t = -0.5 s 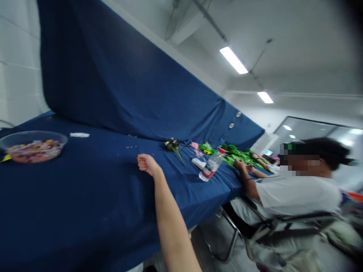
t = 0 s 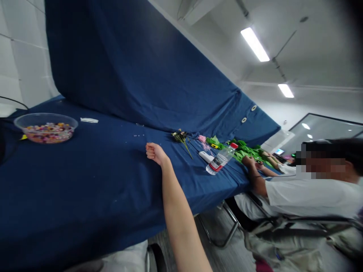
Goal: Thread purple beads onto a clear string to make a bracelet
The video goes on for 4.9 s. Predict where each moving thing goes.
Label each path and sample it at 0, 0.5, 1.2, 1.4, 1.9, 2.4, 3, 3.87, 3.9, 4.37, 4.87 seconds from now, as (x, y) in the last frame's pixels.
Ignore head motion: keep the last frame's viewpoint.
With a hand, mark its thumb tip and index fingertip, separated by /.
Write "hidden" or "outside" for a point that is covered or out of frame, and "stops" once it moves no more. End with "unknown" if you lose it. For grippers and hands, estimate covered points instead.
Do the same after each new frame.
right hand: (145, 143)/(142, 144) (144, 142)/(140, 144) (144, 139)/(143, 147) (135, 144)/(136, 153) (111, 159)/(118, 167) (113, 158)/(119, 167) (119, 154)/(116, 154) (120, 149)/(122, 153) (120, 149)/(122, 152) (122, 148)/(124, 151) (123, 134)/(125, 143)

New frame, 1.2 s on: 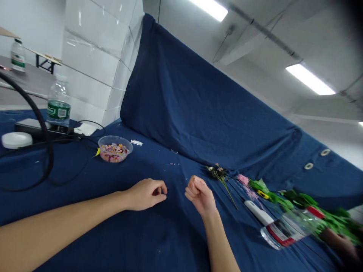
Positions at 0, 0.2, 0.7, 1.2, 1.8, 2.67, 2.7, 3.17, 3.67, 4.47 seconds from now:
left hand: (167, 196)/(165, 196) (169, 192)/(170, 191) (170, 188)/(171, 191) (160, 160)/(163, 170) (167, 181)/(158, 195) (167, 185)/(162, 197) (167, 183)/(163, 195) (166, 181)/(161, 187) (161, 196)/(160, 197) (157, 200)/(160, 197)
right hand: (193, 178)/(190, 188) (181, 181)/(180, 192) (158, 193)/(162, 204) (157, 192)/(161, 203) (164, 189)/(162, 189) (167, 184)/(167, 188) (167, 184)/(167, 188) (169, 183)/(169, 186) (174, 169)/(172, 178) (120, 146)/(122, 144)

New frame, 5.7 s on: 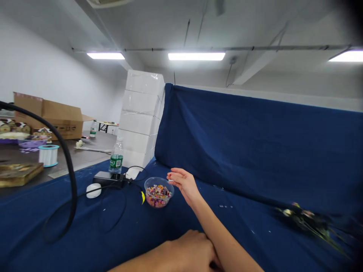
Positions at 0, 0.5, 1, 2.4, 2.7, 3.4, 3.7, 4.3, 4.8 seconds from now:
small purple bead: hidden hidden hidden hidden hidden (217, 218) (228, 234) (223, 233) (225, 240)
clear beading string: hidden hidden hidden hidden hidden hidden hidden (227, 258) (226, 250)
right hand: (170, 173)/(168, 171) (167, 175)/(166, 176) (194, 173)/(191, 178) (160, 190)/(161, 186) (161, 177)/(161, 175) (216, 215)/(217, 215) (226, 230)/(227, 231) (220, 229)/(221, 230) (227, 236)/(225, 234)

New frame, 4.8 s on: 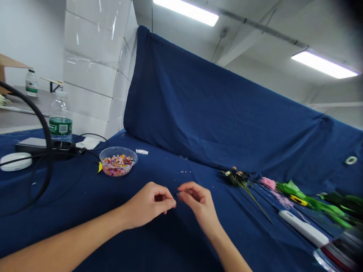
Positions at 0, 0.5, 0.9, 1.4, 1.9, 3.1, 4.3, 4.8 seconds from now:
small purple bead: (178, 194) (196, 186) (181, 199) (176, 202) (178, 201) hidden (174, 204) (178, 198)
clear beading string: (176, 202) (175, 197) (176, 193) (172, 191) (174, 197) hidden (173, 204) (175, 195)
left hand: (176, 203)/(174, 213) (173, 194)/(173, 205) (172, 190)/(173, 198) (170, 190)/(169, 198) (172, 195)/(170, 204) (176, 198)/(180, 199) (171, 202)/(171, 212) (173, 194)/(172, 200)
right hand: (180, 191)/(179, 190) (197, 183)/(196, 181) (182, 201)/(182, 198) (178, 206)/(176, 198) (179, 199)/(177, 202) (178, 208)/(174, 208) (174, 206)/(172, 209) (178, 202)/(180, 200)

